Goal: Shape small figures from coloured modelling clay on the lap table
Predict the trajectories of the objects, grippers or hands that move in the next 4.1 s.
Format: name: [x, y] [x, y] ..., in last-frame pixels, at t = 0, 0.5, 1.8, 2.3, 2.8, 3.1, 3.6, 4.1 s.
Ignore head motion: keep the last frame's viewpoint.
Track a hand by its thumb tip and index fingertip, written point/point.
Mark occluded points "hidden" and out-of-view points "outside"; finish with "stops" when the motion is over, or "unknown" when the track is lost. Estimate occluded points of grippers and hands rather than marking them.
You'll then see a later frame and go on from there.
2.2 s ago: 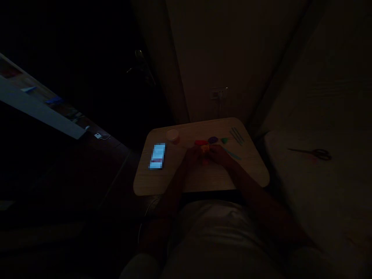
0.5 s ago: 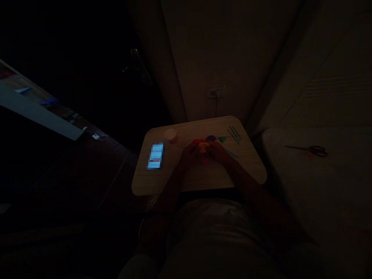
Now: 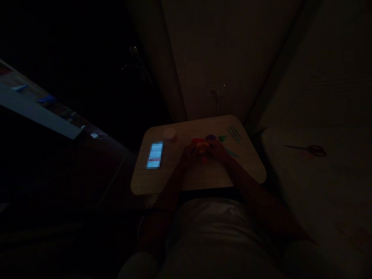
orange modelling clay: [202, 146] [188, 142] [200, 147] stops
left hand: [202, 145]/[203, 145] [187, 138]/[189, 144] [202, 149]/[202, 144] [202, 148]/[203, 145] [202, 149]/[201, 145] [201, 151]/[201, 145] [204, 153]/[202, 143] [203, 150]/[205, 147]
right hand: [201, 147]/[201, 147] [209, 137]/[210, 140] [202, 149]/[200, 142] [204, 148]/[204, 145] [202, 145]/[199, 142] [201, 148]/[199, 144] [201, 149]/[199, 146] [202, 147]/[199, 149]

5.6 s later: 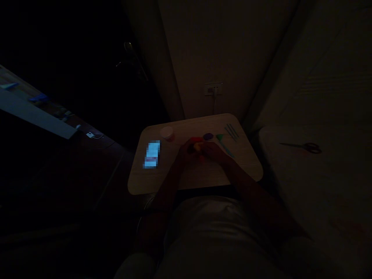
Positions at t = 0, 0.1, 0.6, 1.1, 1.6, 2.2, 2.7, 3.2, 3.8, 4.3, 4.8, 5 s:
orange modelling clay: [198, 146] [197, 147] [200, 144] [204, 141] [206, 138] [205, 138] [203, 140] [197, 146] stops
left hand: [201, 152]/[198, 145] [201, 151]/[198, 145] [201, 151]/[198, 144] [198, 148]/[198, 142] [205, 162]/[202, 153] [204, 165]/[205, 157] [197, 151]/[193, 155] [196, 147]/[195, 149] [196, 148]/[193, 151] [192, 144]/[191, 147] [196, 147]/[197, 148] [197, 148]/[199, 148]

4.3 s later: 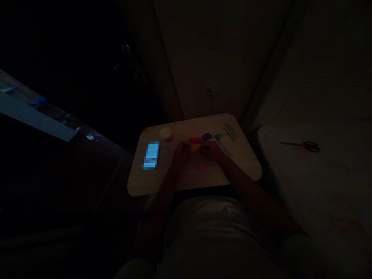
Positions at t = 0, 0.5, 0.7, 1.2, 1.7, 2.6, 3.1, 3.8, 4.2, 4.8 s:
left hand: [191, 145]/[190, 148] [195, 148]/[196, 149] [196, 148]/[198, 149] [198, 153]/[197, 146] [198, 153]/[197, 149] [198, 153]/[198, 156] [192, 147]/[195, 153] [200, 153]/[197, 148] [197, 149]/[194, 149] [194, 146]/[194, 147]
right hand: [198, 149]/[195, 149] [200, 147]/[196, 146] [199, 147]/[196, 147] [200, 149]/[193, 145] [198, 149]/[196, 148] [198, 150]/[198, 152] [199, 145]/[197, 144] [198, 147]/[193, 145] [196, 159]/[191, 142] [197, 154]/[193, 144]

